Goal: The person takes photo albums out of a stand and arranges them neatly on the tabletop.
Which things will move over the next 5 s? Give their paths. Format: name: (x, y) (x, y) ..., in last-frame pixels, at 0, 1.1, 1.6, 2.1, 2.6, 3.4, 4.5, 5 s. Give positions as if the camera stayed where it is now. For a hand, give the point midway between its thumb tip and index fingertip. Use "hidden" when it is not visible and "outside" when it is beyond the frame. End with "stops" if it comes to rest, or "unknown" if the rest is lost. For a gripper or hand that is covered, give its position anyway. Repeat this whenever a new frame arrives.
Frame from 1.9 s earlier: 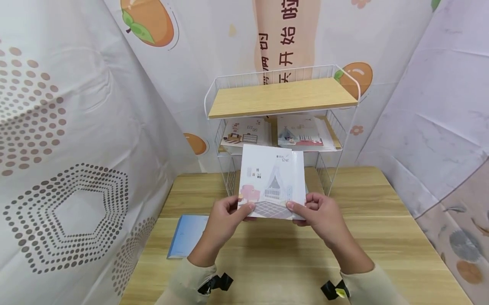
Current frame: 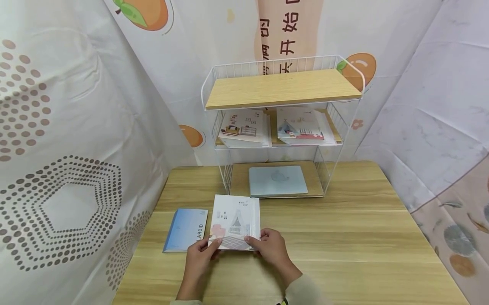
left hand: (216, 240) (209, 244) (208, 244) (205, 249) (203, 248) (203, 251) (202, 251) (196, 245)

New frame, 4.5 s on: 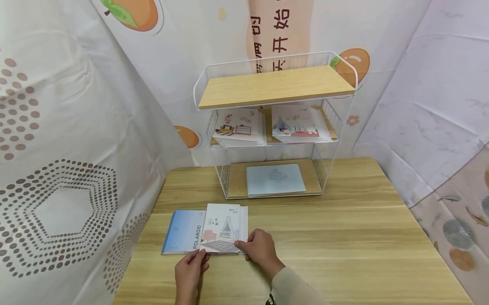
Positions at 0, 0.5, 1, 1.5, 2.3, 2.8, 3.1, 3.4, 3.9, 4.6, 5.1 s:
left hand: (199, 252) (193, 247) (197, 234) (204, 222) (212, 203) (213, 191) (214, 182) (216, 173) (217, 157) (215, 147) (214, 144)
right hand: (240, 246) (239, 246) (237, 238) (239, 230) (244, 212) (247, 200) (247, 194) (248, 186) (251, 172) (251, 160) (254, 152)

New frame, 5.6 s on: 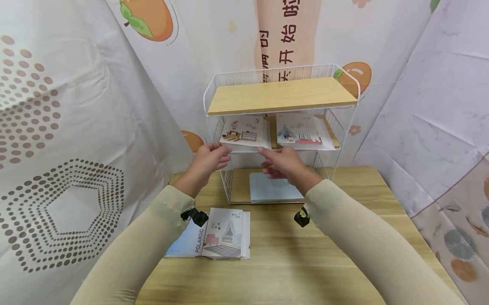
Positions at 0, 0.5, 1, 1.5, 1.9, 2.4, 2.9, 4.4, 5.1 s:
white photo albums with yellow sofa and dresser cover: (245, 133) (245, 133) (247, 135) (248, 137) (248, 139) (248, 140) (249, 144) (248, 149) (248, 156)
left hand: (223, 146) (225, 147) (225, 148) (224, 151) (223, 154) (223, 157) (225, 159) (230, 161) (231, 169)
right hand: (262, 153) (261, 151) (262, 152) (264, 157) (264, 161) (265, 165) (267, 166) (262, 162) (264, 171)

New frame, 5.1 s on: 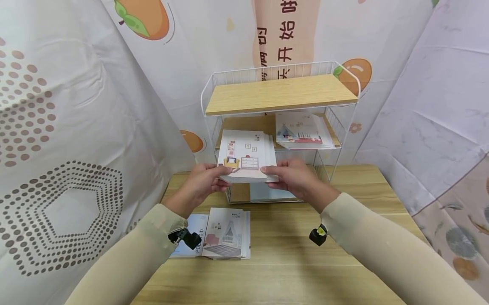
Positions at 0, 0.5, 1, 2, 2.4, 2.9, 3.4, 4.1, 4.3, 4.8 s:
white photo albums with yellow sofa and dresser cover: (247, 156) (247, 163) (247, 172) (253, 197) (258, 206) (263, 217) (267, 224) (267, 232) stops
left hand: (229, 169) (228, 179) (227, 191) (236, 215) (240, 225) (246, 237) (250, 245) (251, 251) stops
right hand: (263, 171) (262, 180) (263, 191) (269, 215) (273, 224) (278, 237) (281, 243) (283, 250) stops

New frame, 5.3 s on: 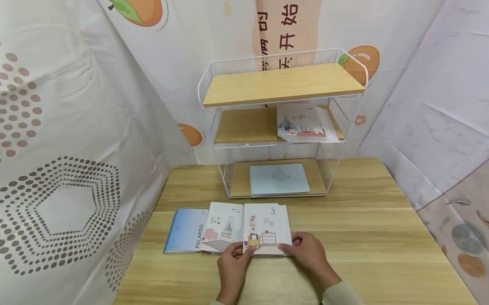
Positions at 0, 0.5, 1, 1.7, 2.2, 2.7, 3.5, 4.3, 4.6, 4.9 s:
left hand: (248, 248) (247, 249) (247, 253) (248, 250) (257, 243) (263, 228) (274, 205) (271, 178) (271, 170) (276, 165)
right hand: (284, 248) (284, 248) (284, 248) (287, 249) (290, 241) (295, 226) (302, 208) (312, 182) (316, 175) (319, 169)

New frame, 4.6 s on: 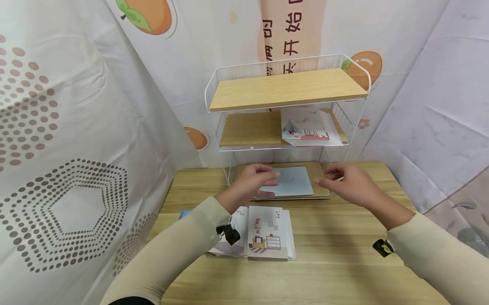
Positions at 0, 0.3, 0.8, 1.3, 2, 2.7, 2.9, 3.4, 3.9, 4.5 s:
white photo albums with blue and red illustrated cover: (309, 127) (309, 127) (309, 127) (309, 127) (310, 127) (311, 128) (312, 131) (313, 133) (312, 133) (315, 136)
left hand: (276, 172) (280, 167) (282, 152) (287, 144) (291, 138) (292, 137) (294, 141) (297, 144) (299, 144) (302, 147)
right hand: (320, 178) (323, 171) (334, 152) (337, 146) (334, 144) (336, 145) (338, 149) (342, 144) (333, 145) (335, 149)

